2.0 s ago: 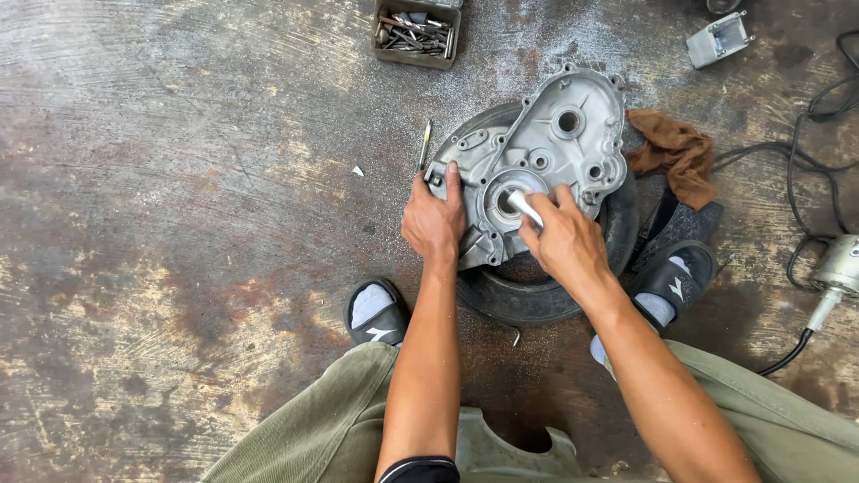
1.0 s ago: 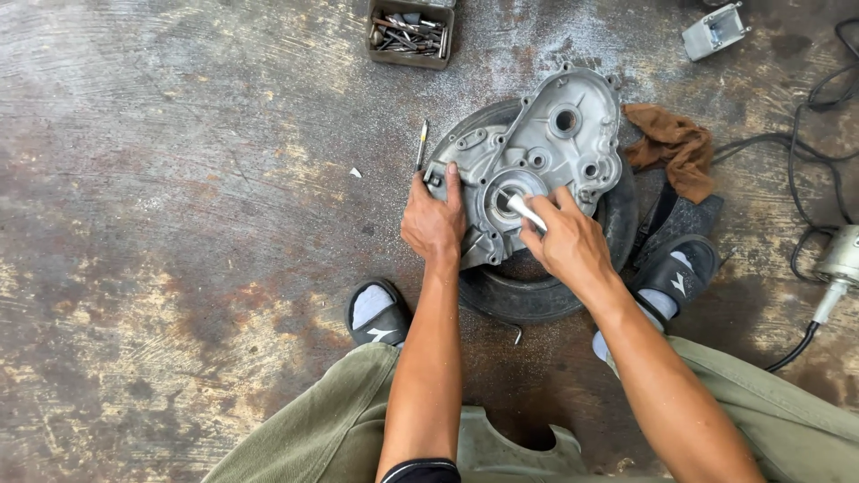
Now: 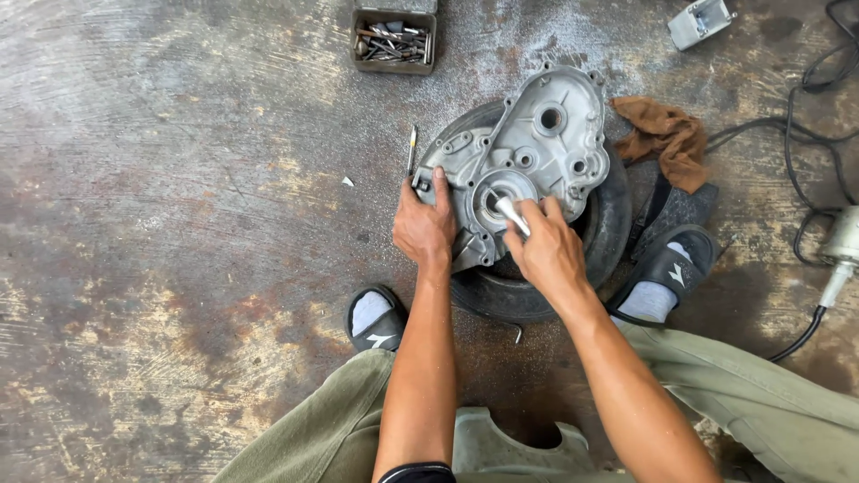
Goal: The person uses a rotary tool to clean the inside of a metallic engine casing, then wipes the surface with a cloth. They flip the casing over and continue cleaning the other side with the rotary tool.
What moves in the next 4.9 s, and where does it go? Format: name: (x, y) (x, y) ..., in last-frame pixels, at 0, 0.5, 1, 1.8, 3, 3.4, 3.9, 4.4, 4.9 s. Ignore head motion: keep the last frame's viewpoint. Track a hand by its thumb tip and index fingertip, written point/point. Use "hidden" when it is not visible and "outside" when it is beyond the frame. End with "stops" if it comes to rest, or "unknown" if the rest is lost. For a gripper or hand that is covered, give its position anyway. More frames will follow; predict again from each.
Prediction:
silver rotary tool handpiece: (514, 216) (553, 208) (539, 218) (519, 215) (517, 217) (519, 214) (512, 217) stops
left hand: (438, 170)/(415, 182) (431, 168)/(410, 186) (421, 183)/(409, 207) (423, 179)/(417, 184) stops
right hand: (513, 225)/(518, 213) (544, 222)/(555, 197) (537, 233)/(543, 210) (514, 226)/(519, 212) (513, 229)/(517, 215) (515, 226)/(520, 214) (508, 228)/(512, 215) stops

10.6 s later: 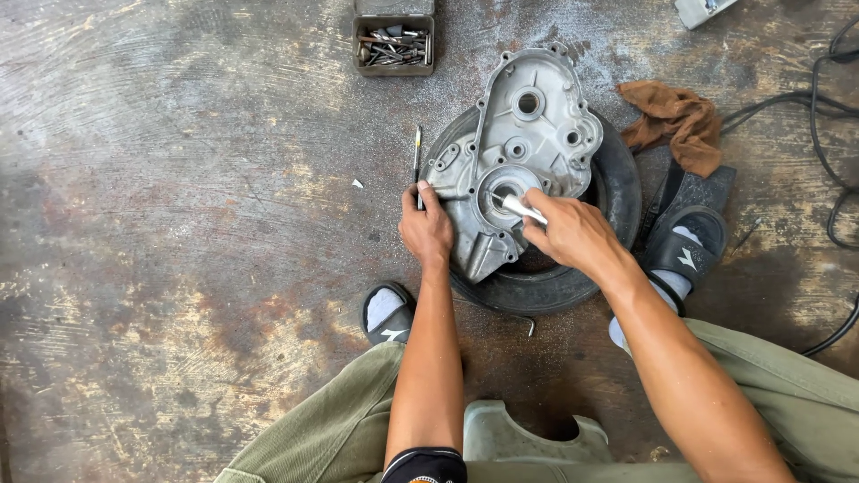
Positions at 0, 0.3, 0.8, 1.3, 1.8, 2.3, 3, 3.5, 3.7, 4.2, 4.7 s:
silver rotary tool handpiece: (525, 211) (528, 214) (563, 179) (588, 157) (553, 242) (561, 235) stops
right hand: (532, 220)/(530, 215) (534, 225)/(533, 218) (562, 191)/(566, 174) (576, 174)/(601, 166) (543, 253)/(554, 240) (551, 245)/(564, 238) stops

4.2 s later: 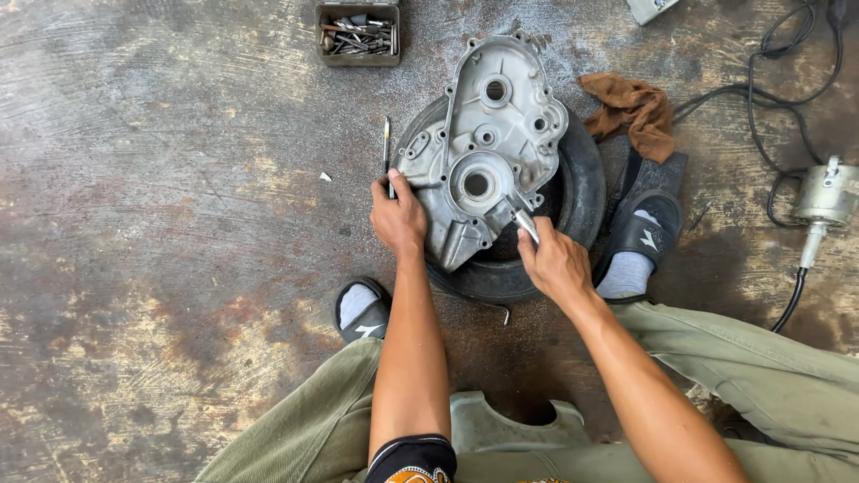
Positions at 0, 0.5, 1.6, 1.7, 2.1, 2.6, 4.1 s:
silver metal engine casing: (481, 146) (481, 142) (470, 121) (469, 120) (467, 127) (467, 120) (477, 121)
silver rotary tool handpiece: (528, 225) (525, 228) (634, 157) (630, 158) (683, 157) (546, 196) (545, 222)
left hand: (393, 172)/(392, 179) (393, 169)/(392, 176) (383, 152)/(379, 158) (382, 153)/(376, 158) (382, 159)/(378, 165) (382, 151)/(378, 161) (395, 147)/(389, 157)
right hand: (522, 235)/(531, 230) (522, 238)/(529, 233) (627, 173)/(635, 150) (625, 172)/(633, 151) (669, 172)/(684, 145) (544, 210)/(548, 186) (536, 237)/(543, 227)

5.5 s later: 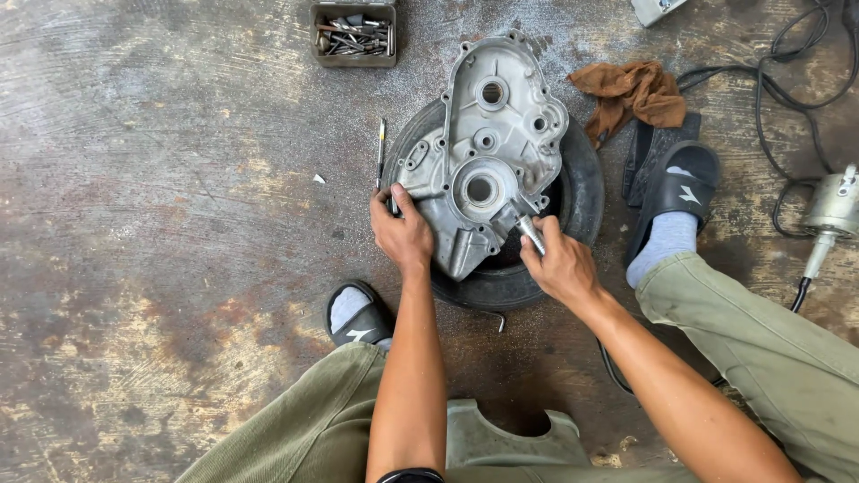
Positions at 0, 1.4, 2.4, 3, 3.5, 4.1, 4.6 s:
left hand: (398, 187)/(394, 192) (398, 188)/(393, 193) (399, 190)/(392, 195) (398, 191)/(392, 196) (396, 190)/(390, 195) (395, 189)/(390, 195) (421, 182)/(411, 166)
right hand: (529, 241)/(537, 230) (530, 248)/(537, 234) (530, 246)/(537, 235) (523, 248)/(530, 235) (519, 242)/(529, 230) (515, 241)/(524, 229) (539, 220)/(544, 211)

